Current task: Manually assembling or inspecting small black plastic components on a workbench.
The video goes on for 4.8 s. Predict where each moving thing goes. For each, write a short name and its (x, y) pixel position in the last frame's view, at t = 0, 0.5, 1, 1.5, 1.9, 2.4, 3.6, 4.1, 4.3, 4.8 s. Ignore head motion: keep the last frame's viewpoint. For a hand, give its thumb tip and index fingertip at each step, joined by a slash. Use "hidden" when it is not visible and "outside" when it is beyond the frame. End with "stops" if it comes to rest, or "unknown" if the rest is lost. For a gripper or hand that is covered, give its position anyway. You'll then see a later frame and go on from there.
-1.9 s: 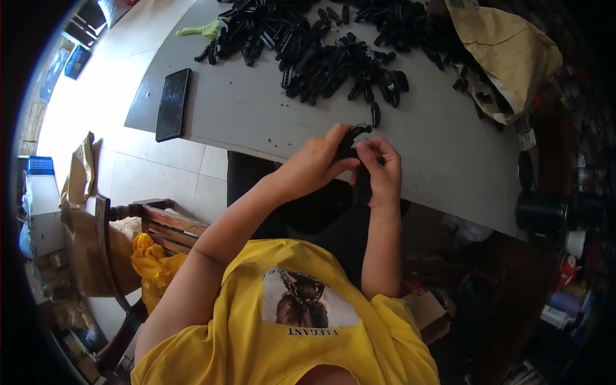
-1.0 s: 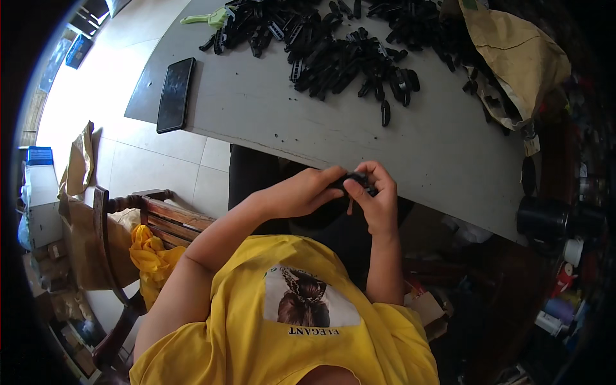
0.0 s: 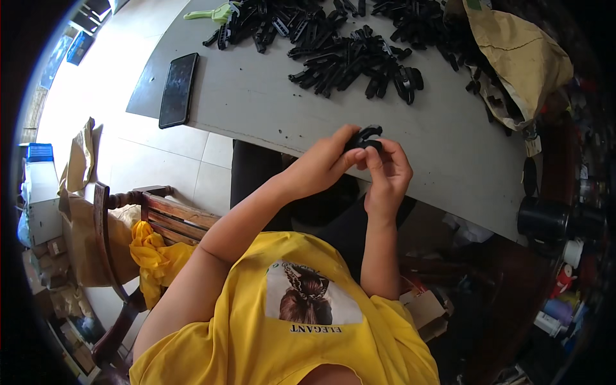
long black plastic clip: (362, 136) (359, 155) hidden hidden hidden hidden hidden hidden hidden hidden
long black plastic clip: hidden hidden (308, 80) (313, 94) (352, 132) (366, 156) hidden hidden hidden hidden
short black plastic piece: hidden hidden (408, 87) (386, 132) (367, 149) (381, 169) hidden hidden hidden hidden
long black plastic clip: hidden hidden hidden hidden (309, 87) (309, 87) (349, 128) (367, 156) (355, 179) hidden
short black plastic piece: hidden hidden hidden hidden hidden hidden (373, 154) (385, 175) (376, 181) hidden
left hand: (363, 151)/(361, 133) (361, 167)/(369, 146) (305, 81)/(299, 74) (308, 78)/(319, 79) (349, 144)/(350, 128) (358, 175)/(369, 147) (350, 137)/(346, 120) (358, 176)/(358, 151) (349, 194)/(353, 172) (320, 106)/(321, 95)
right hand: (369, 150)/(370, 143) (374, 152)/(376, 139) (403, 85)/(412, 81) (398, 129)/(394, 119) (383, 145)/(383, 137) (372, 164)/(377, 136) (359, 148)/(365, 132) (365, 171)/(377, 157) (360, 184)/(364, 174) (405, 102)/(410, 94)

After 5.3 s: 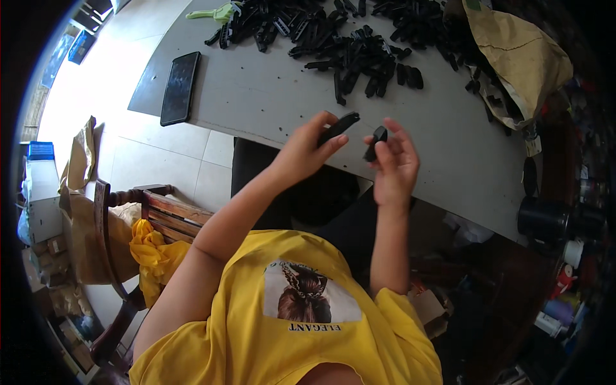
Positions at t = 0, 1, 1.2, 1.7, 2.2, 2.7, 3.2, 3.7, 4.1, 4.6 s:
long black plastic clip: (339, 89) (344, 94) (332, 97) (358, 133) (373, 160) hidden hidden hidden hidden hidden
short black plastic piece: hidden (393, 92) (390, 94) (369, 150) (384, 172) hidden hidden hidden hidden hidden
small bunch of black plastic parts: (364, 59) (364, 59) (364, 59) (364, 59) (364, 59) (375, 55) (361, 85) (351, 104) (346, 99) (346, 99)
long black plastic clip: hidden hidden hidden hidden hidden hidden hidden (311, 132) (298, 126) (342, 157)
short black plastic piece: hidden hidden hidden hidden hidden hidden hidden hidden (381, 152) (366, 175)
left hand: (340, 143)/(335, 131) (332, 98)/(344, 87) (321, 103)/(329, 92) (353, 142)/(350, 135) (362, 181)/(369, 158) (386, 80)/(384, 49) (362, 118)/(366, 95) (316, 110)/(314, 100) (306, 143)/(308, 132) (328, 179)/(331, 151)
right hand: (376, 140)/(381, 125) (387, 87)/(394, 85) (385, 88)/(395, 88) (380, 152)/(376, 146) (374, 169)/(377, 151) (412, 91)/(420, 85) (383, 120)/(391, 102) (367, 144)/(370, 127) (367, 150)/(374, 134) (350, 169)/(355, 163)

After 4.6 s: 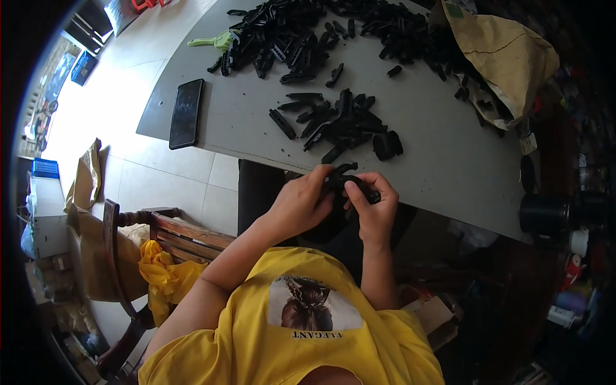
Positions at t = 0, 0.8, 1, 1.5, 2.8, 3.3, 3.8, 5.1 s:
long black plastic clip: (340, 173) (338, 204) (324, 207) hidden hidden hidden hidden hidden
short black plastic piece: (364, 189) (360, 205) (353, 202) hidden hidden hidden hidden hidden
long black plastic clip: (282, 123) (282, 123) (282, 123) (295, 136) hidden hidden hidden hidden
long black plastic clip: (334, 153) (334, 153) (334, 153) (334, 153) (327, 155) (352, 187) (343, 206) hidden
short black plastic piece: hidden hidden hidden hidden (366, 148) (372, 199) (362, 208) hidden
long black plastic clip: hidden hidden hidden hidden (316, 134) (316, 134) (316, 134) (351, 170)
short black plastic piece: hidden hidden hidden hidden hidden (384, 157) (384, 157) (361, 180)
left hand: (328, 195)/(329, 168) (327, 212)/(336, 196) (299, 180)/(308, 165) (288, 135)/(294, 137) (326, 165)/(324, 150) (349, 207)/(346, 183) (341, 220)/(346, 200) (349, 190)/(343, 166)
right hand: (348, 184)/(352, 178) (340, 209)/(347, 194) (337, 197)/(345, 187) (342, 139)/(346, 138) (369, 153)/(371, 141) (349, 191)/(358, 194) (344, 207)/(355, 199) (363, 181)/(365, 174)

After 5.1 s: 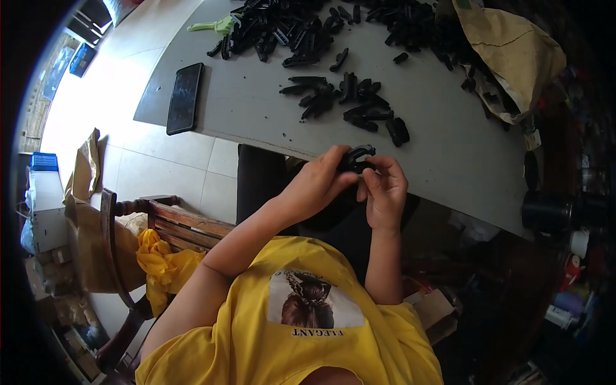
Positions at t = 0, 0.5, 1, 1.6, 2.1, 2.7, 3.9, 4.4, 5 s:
long black plastic clip: (356, 155) (360, 168) hidden hidden hidden hidden hidden hidden hidden
long black plastic clip: (316, 108) (316, 108) (318, 94) (355, 153) (339, 189) hidden hidden hidden hidden
short black plastic piece: (364, 123) (364, 123) (363, 129) (371, 169) (365, 191) hidden hidden hidden hidden
long black plastic clip: hidden hidden hidden (311, 102) (311, 102) (325, 109) hidden hidden hidden
short black plastic piece: hidden hidden hidden (393, 133) (393, 133) (380, 144) hidden hidden hidden
long black plastic clip: hidden hidden hidden hidden hidden (320, 91) (321, 94) (355, 149) (390, 167)
short black plastic piece: hidden hidden hidden hidden hidden (387, 132) (385, 139) (369, 163) (406, 163)
left hand: (353, 176)/(347, 151) (353, 188)/(357, 160) (329, 113)/(324, 103) (351, 172)/(349, 151) (341, 200)/(342, 184) (326, 123)/(313, 109) (313, 103)/(310, 94) (350, 175)/(351, 147) (331, 119)/(325, 98)
right hand: (368, 167)/(370, 160) (366, 171)/(375, 157) (366, 135)/(370, 126) (371, 165)/(373, 158) (352, 189)/(356, 178) (388, 151)/(393, 145) (379, 139)/(387, 128) (366, 159)/(363, 154) (401, 150)/(405, 150)

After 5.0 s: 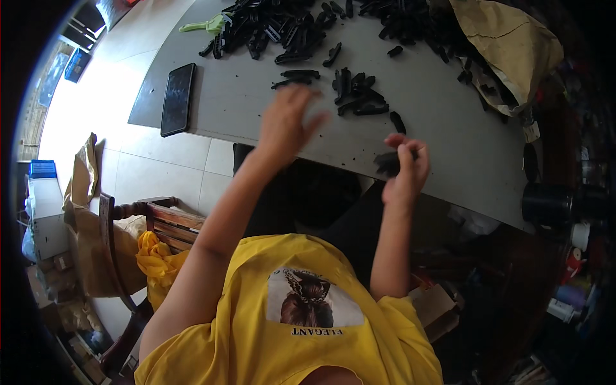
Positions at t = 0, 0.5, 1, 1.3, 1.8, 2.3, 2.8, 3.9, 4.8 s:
brown paper sack: (509, 46) (509, 46) (509, 46) (509, 46) (509, 46) (509, 46) (509, 46) (509, 46) (520, 36)
long black plastic clip: (290, 83) (337, 119) (352, 156) (350, 161) (354, 171) hidden hidden hidden hidden
short black plastic piece: (398, 122) (361, 141) (371, 171) (368, 179) (372, 188) hidden hidden hidden hidden
long black plastic clip: (300, 74) (300, 74) (300, 74) (300, 74) (300, 74) (300, 74) (305, 81) (365, 165) hidden
short black plastic piece: (395, 51) (395, 51) (395, 51) (395, 51) (395, 51) (395, 51) (403, 71) (400, 155) hidden
left hand: (325, 115)/(318, 94) (333, 130)/(327, 119) (347, 177)/(351, 149) (346, 183)/(344, 154) (343, 192)/(346, 166) (299, 134)/(300, 119) (305, 97)/(297, 87) (361, 179)/(370, 153) (338, 127)/(327, 97)
right hand: (397, 145)/(402, 144) (371, 143)/(369, 138) (353, 165)/(362, 140) (350, 171)/(364, 155) (361, 176)/(375, 174) (389, 130)/(381, 128) (403, 81)/(407, 74) (376, 174)/(377, 150) (504, 43)/(517, 40)

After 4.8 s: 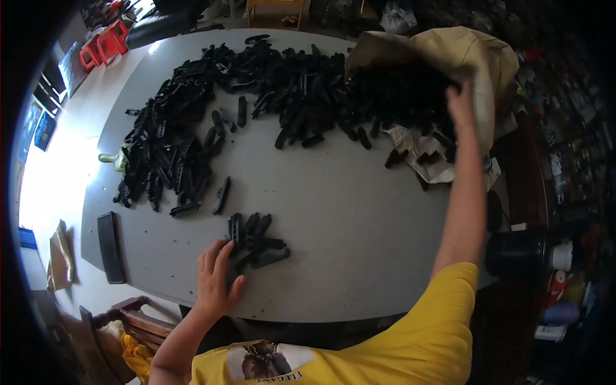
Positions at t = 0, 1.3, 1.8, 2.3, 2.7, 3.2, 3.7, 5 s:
brown paper sack: (467, 67) (444, 87) stops
small bunch of black plastic parts: (256, 243) (253, 236) (256, 240) (256, 233) (207, 252) hidden hidden hidden
large heap of black plastic parts: (322, 94) (312, 130) (317, 129) (283, 154) (256, 188) (246, 215) stops
long black plastic clip: hidden hidden hidden hidden hidden (218, 300) (233, 299) hidden
short black plastic piece: hidden hidden hidden hidden (297, 279) (297, 279) (310, 295) hidden
left hand: (243, 275)/(228, 243) (282, 289)/(288, 259) (301, 285)/(304, 262) (296, 281)/(312, 258) (243, 286)/(261, 274) (174, 282)/(166, 267) (226, 298)/(225, 290) (218, 299)/(205, 286)
right hand: (448, 85)/(464, 73) (325, 117)/(331, 107) (324, 51)/(334, 50) (277, 113)/(281, 103) (242, 162)/(247, 144) (308, 256)/(300, 250) (308, 291)/(309, 287) (284, 295)/(285, 290)

